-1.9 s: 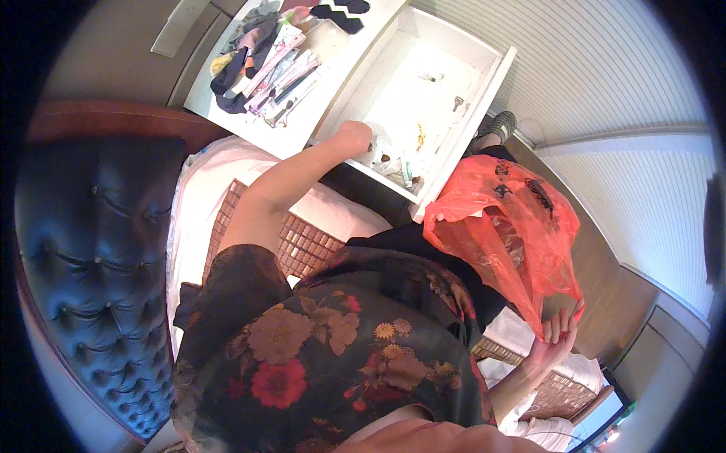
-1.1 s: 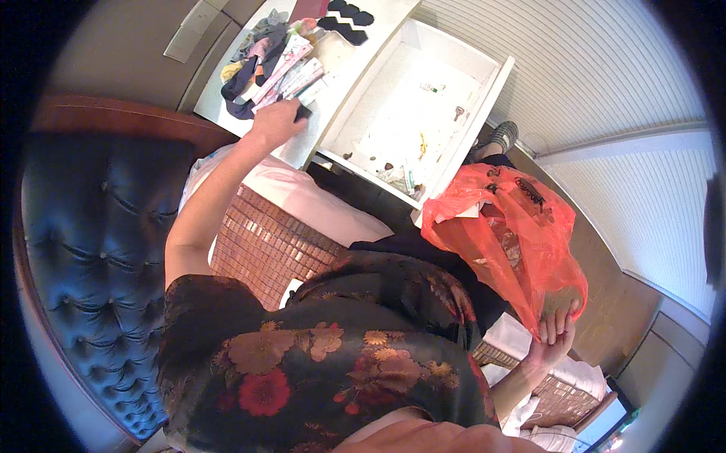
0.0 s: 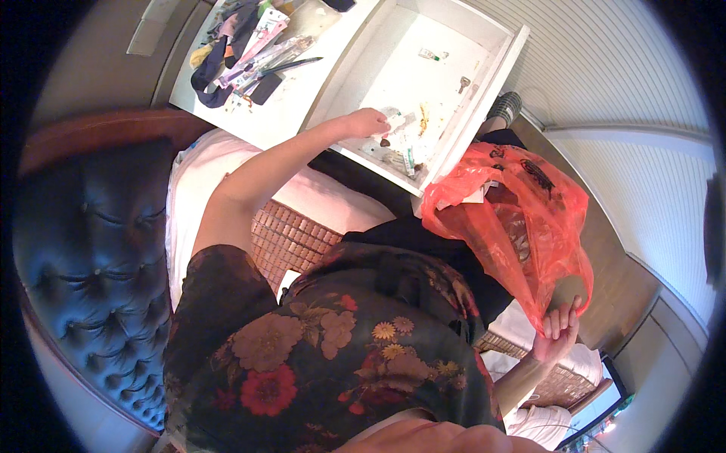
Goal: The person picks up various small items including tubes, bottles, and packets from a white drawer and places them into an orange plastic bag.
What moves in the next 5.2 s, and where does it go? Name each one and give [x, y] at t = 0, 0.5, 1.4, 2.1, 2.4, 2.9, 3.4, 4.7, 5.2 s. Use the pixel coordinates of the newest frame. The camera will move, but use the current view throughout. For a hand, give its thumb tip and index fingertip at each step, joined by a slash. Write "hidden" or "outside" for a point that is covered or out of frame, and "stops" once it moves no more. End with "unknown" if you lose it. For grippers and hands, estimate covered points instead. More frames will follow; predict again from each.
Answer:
small white ointment tube: [410, 161] [408, 161] [408, 126] [290, 96] [287, 104] [283, 94] stops
small clear bottle with green cap: [431, 54] [431, 54] [431, 54] [431, 54] [431, 54] [431, 54] [431, 54] [454, 87] [413, 101]
left hand: [393, 129]/[386, 136] [398, 149]/[404, 149] [420, 129]/[425, 127] [297, 96]/[301, 87] [278, 104]/[289, 85] [360, 132]/[356, 126] [388, 111]/[381, 99] [445, 98]/[450, 94] [398, 108]/[413, 103]
right hand: [576, 315]/[578, 297] [579, 320]/[580, 311] [577, 320]/[579, 311] [576, 317]/[579, 309] [577, 316]/[579, 308] [580, 311]/[581, 302] [579, 307]/[579, 298] [577, 295]/[576, 286] [579, 295]/[578, 285]

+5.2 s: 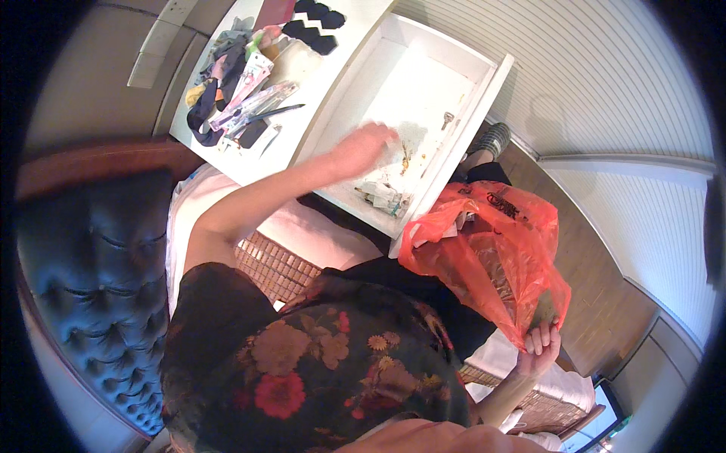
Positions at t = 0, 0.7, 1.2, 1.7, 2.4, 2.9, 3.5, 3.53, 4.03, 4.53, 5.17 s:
orange plastic bag: [490, 251] [493, 256] [494, 253] [495, 259] [497, 277] [517, 278] [506, 267] [506, 266] [502, 260] [498, 257] [497, 258]
small clear bottle with green cap: [391, 142] [294, 105] stops
small green and white packet: [386, 198] [386, 198] [404, 200] [407, 190] [418, 188] [497, 253] hidden hidden hidden hidden hidden
left hand: [377, 149]/[392, 143] [350, 150]/[365, 133] [396, 218]/[415, 192] [407, 214]/[410, 210] [425, 205]/[429, 206] [484, 263]/[494, 242] [360, 167]/[352, 165] [358, 169]/[351, 167] [411, 185]/[408, 184] [416, 183]/[425, 172] [393, 205]/[392, 188]
right hand: [557, 329]/[556, 320] [557, 335]/[558, 322] [553, 337]/[553, 326] [554, 335]/[555, 325] [551, 345]/[562, 307] [591, 362]/[610, 320] [587, 359]/[599, 328] [586, 359]/[598, 329] [581, 354]/[593, 322] [570, 353]/[580, 324] [570, 349]/[576, 325]

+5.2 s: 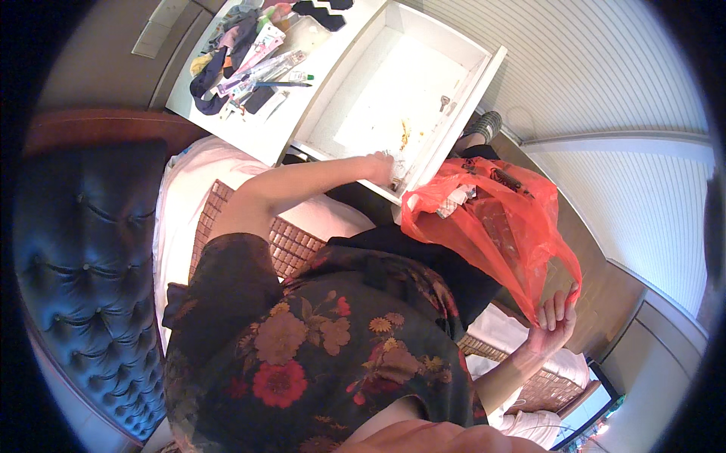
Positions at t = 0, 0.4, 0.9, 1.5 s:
left hand: [388, 181]/[387, 165] [402, 193]/[398, 187] [386, 152]/[387, 151] [395, 189]/[395, 186]

